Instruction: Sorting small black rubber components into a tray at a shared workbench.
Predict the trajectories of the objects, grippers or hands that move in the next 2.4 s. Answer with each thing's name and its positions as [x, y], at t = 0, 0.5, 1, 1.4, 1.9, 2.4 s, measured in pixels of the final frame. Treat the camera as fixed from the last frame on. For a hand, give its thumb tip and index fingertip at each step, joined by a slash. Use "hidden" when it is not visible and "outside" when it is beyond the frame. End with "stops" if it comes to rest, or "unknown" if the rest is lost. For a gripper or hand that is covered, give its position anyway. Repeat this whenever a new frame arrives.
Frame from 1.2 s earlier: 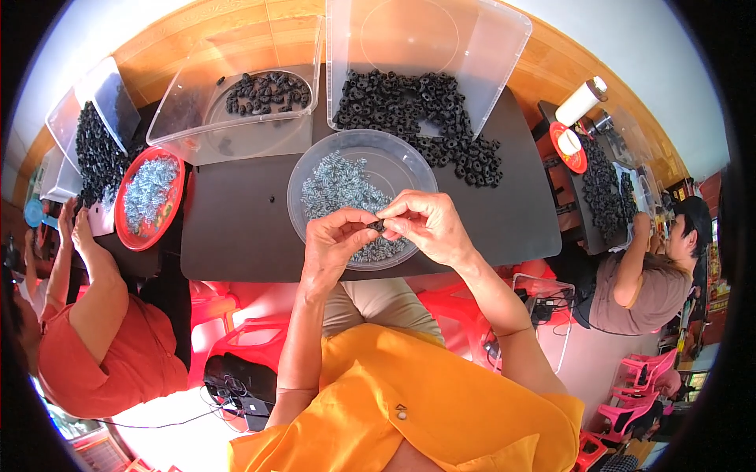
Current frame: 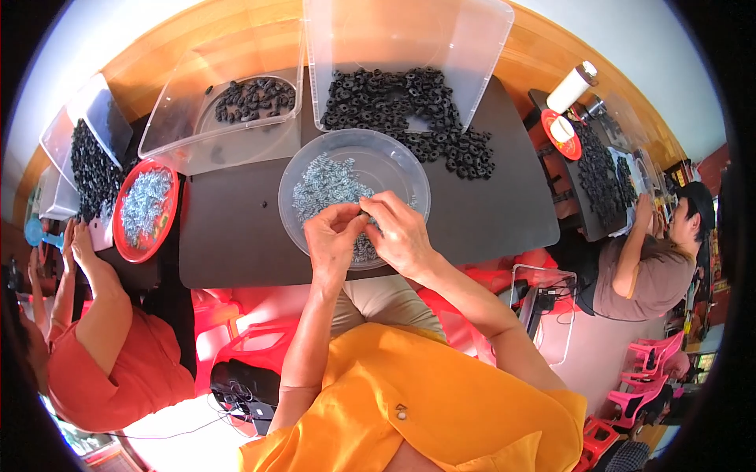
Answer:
small black rubber ring: hidden hidden hidden [431, 134] [388, 214] [354, 219]
left hand: [363, 215]/[359, 207] [319, 156]/[319, 147] [341, 161]/[343, 147] [372, 205]/[375, 195] [380, 223]/[381, 209] [346, 212]/[348, 208]
right hand: [369, 224]/[365, 202] [388, 215]/[395, 178] [452, 185]/[453, 180] [432, 138]/[431, 132] [401, 216]/[396, 205] [387, 194]/[389, 191]

